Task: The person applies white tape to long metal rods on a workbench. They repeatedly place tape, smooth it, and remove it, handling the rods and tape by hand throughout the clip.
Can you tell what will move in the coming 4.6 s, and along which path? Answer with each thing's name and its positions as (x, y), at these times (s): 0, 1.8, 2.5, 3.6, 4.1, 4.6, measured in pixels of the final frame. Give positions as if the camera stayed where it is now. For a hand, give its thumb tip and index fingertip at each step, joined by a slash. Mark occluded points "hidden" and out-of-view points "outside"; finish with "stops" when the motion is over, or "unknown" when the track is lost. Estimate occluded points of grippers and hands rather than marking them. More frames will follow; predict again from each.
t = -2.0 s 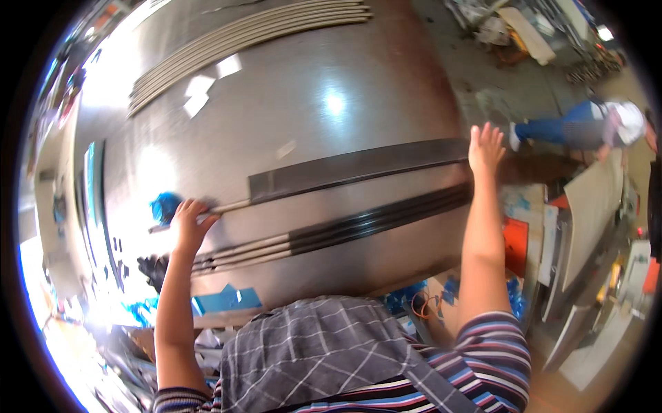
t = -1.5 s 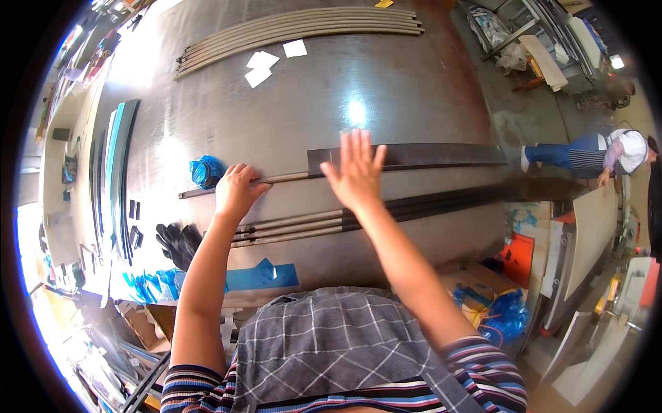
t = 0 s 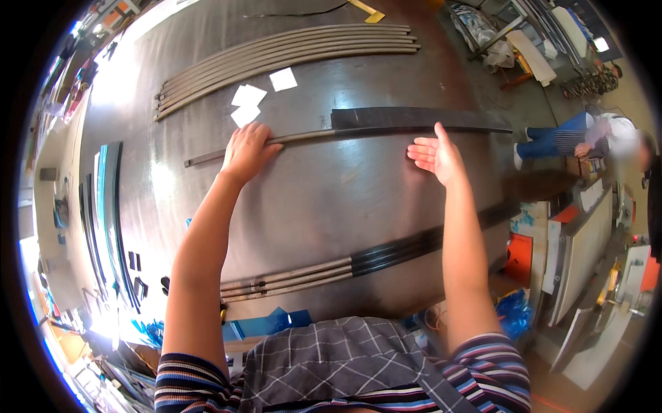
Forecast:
narrow white paper strip: hidden (113, 312) (113, 312) (117, 305) (108, 341) hidden
left hand: (277, 146)/(266, 139) (345, 357)/(337, 353) (268, 378)/(266, 378) (122, 316)/(122, 310) (113, 321)/(108, 319) (113, 281)/(110, 285)
right hand: (438, 120)/(416, 140) (298, 287)/(280, 282) (193, 337)/(164, 339) (208, 292)/(212, 289) (200, 310)/(203, 306) (223, 318)/(224, 313)

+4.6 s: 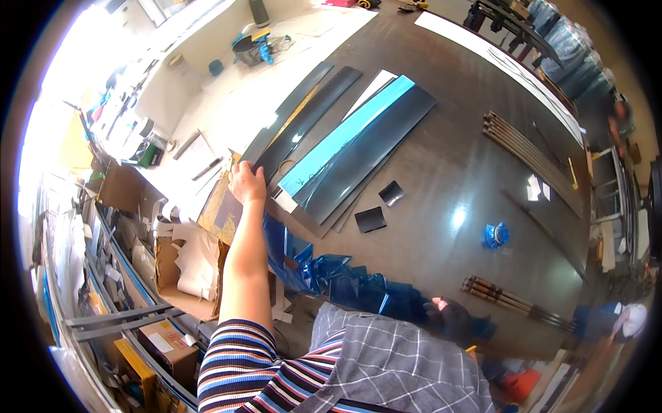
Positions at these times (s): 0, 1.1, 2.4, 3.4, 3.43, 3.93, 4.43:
long dark tape strip with white backing: (305, 119) (518, 333) (500, 331) (492, 329) (492, 328) (492, 329) (486, 320)
long blue backing film: hidden hidden hidden hidden hidden (502, 333) (316, 248)
small metal blade tool: hidden (544, 323) (511, 351) (529, 341) (526, 342) hidden hidden
left hand: (262, 168)/(250, 167) (451, 308)/(441, 310) (509, 350)/(518, 346) (514, 357)/(524, 343) (513, 357)/(523, 342) (508, 355)/(518, 346) (271, 245)/(268, 235)
right hand: (442, 304)/(433, 301) (552, 338)/(547, 332) (517, 354)/(512, 351) (531, 345)/(531, 340) (529, 346)/(530, 342) (532, 341)/(535, 339) (520, 339)/(528, 335)

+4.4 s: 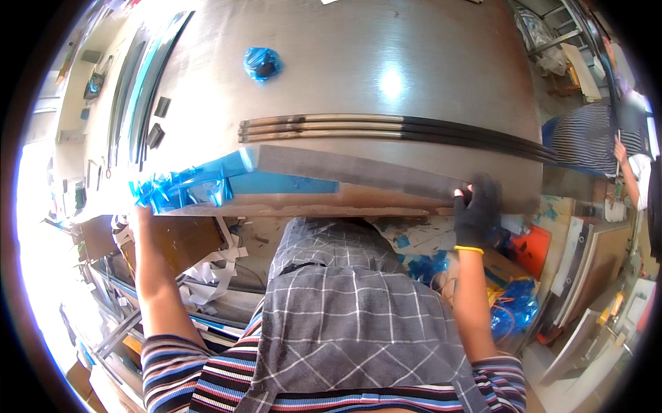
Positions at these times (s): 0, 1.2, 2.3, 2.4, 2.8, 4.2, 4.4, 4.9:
long dark tape strip with white backing: (372, 173) (362, 158) (467, 87) (477, 93) (505, 119) (486, 133) (490, 132) (502, 136)
long blue backing film: (197, 173) (213, 174) stops
left hand: (161, 189)/(158, 184) (364, 154)/(377, 116) (431, 77)/(422, 75) (437, 82)/(428, 79) (456, 103)/(454, 102) (442, 131)/(431, 118) (453, 124)/(450, 124) (418, 120)/(411, 130)
right hand: (463, 193)/(476, 185) (432, 148)/(436, 137) (525, 106)/(521, 106) (540, 116)/(537, 114) (568, 152)/(563, 153) (554, 158)/(553, 164) (554, 159)/(553, 163) (563, 163)/(558, 159)

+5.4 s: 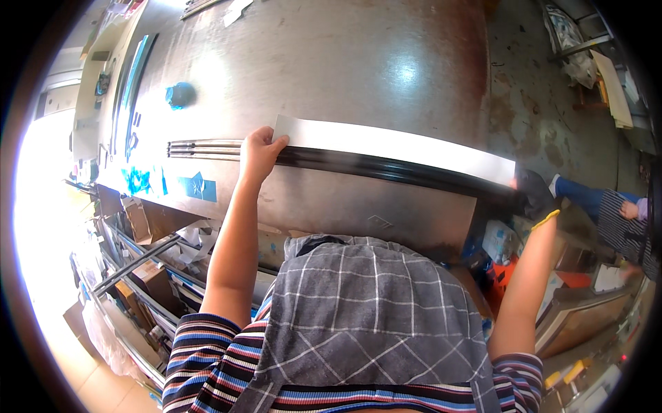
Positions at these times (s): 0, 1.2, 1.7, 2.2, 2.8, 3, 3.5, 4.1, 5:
long metal rod with black wrap: (323, 152) (323, 152) (323, 152) (321, 150) (323, 143) (325, 138) (324, 140) (322, 121) (287, 125)
long dark tape strip with white backing: (401, 146) (401, 147) (396, 147) (402, 145) (386, 145) (384, 141) (365, 142) (373, 127) (350, 112)
left hand: (284, 138)/(271, 147) (286, 141)/(273, 148) (265, 139)/(248, 134) (236, 146)/(228, 138) (247, 141)/(240, 138) (250, 136)/(242, 132) (251, 140)/(243, 135) (253, 121)/(245, 113) (217, 126)/(212, 117)
right hand: (515, 182)/(510, 176) (516, 182)/(514, 178) (501, 174)/(516, 161) (491, 180)/(518, 165) (274, 158)/(301, 117) (317, 149)/(354, 119) (271, 168)/(269, 147) (260, 162)/(260, 147) (467, 131)/(486, 124)

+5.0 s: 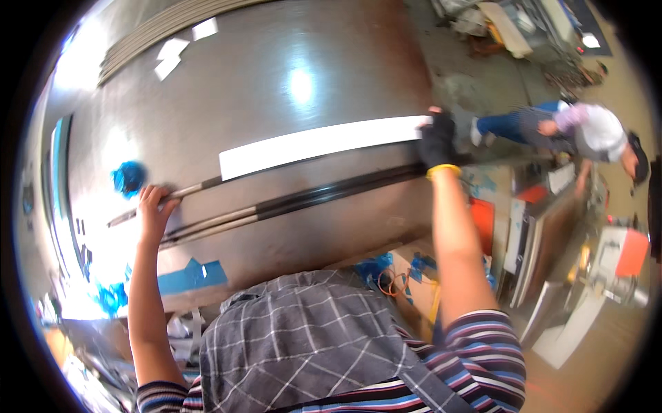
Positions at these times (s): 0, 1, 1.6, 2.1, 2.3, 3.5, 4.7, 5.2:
long metal rod with black wrap: (243, 173) (239, 174) (245, 181) (230, 176) (221, 179) (226, 177) (208, 183) (190, 184)
long dark tape strip with white backing: (323, 140) (310, 143) (324, 145) (304, 143) (298, 148) (313, 147) (282, 155) (263, 156)
left hand: (176, 200)/(168, 192) (185, 196)/(175, 192) (175, 207)/(168, 199) (188, 197)/(178, 194) (191, 194)/(179, 191) (192, 193)/(181, 189) (193, 192)/(181, 189) (105, 218)/(99, 216)
right hand: (419, 123)/(432, 112) (257, 136)/(281, 106) (430, 113)/(446, 99) (213, 166)/(222, 121) (216, 155)/(227, 125) (259, 153)/(273, 155) (292, 101)/(301, 89) (300, 200)/(298, 193)

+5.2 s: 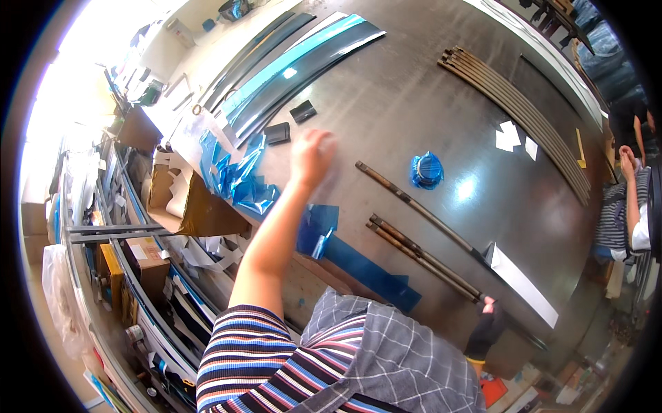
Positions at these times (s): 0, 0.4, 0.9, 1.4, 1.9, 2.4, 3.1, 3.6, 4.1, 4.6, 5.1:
small black patch with white backing: (276, 133) (280, 133) (277, 133) (265, 132) (369, 204) (457, 304) (455, 298) (457, 302) (457, 305) (458, 317) (457, 287)
small metal blade tool: hidden hidden hidden hidden hidden (498, 334) (467, 301) (457, 308) (458, 308) hidden hidden
left hand: (334, 145)/(330, 136) (275, 131)/(271, 124) (276, 130)/(264, 125) (262, 130)/(258, 126) (350, 206)/(355, 189) (441, 304)/(448, 302) (432, 312)/(448, 305) (433, 317)/(449, 308) (435, 316)/(449, 309) (435, 318)/(453, 311) (371, 246)/(379, 225)
right hand: (490, 305)/(488, 299) (470, 319)/(468, 314) (464, 323)/(465, 317) (460, 325)/(461, 320) (478, 330)/(484, 330) (497, 337)/(502, 338) (467, 307)/(470, 306) (456, 314)/(459, 315) (455, 317)/(458, 316) (461, 311)/(468, 304) (454, 291)/(448, 288)

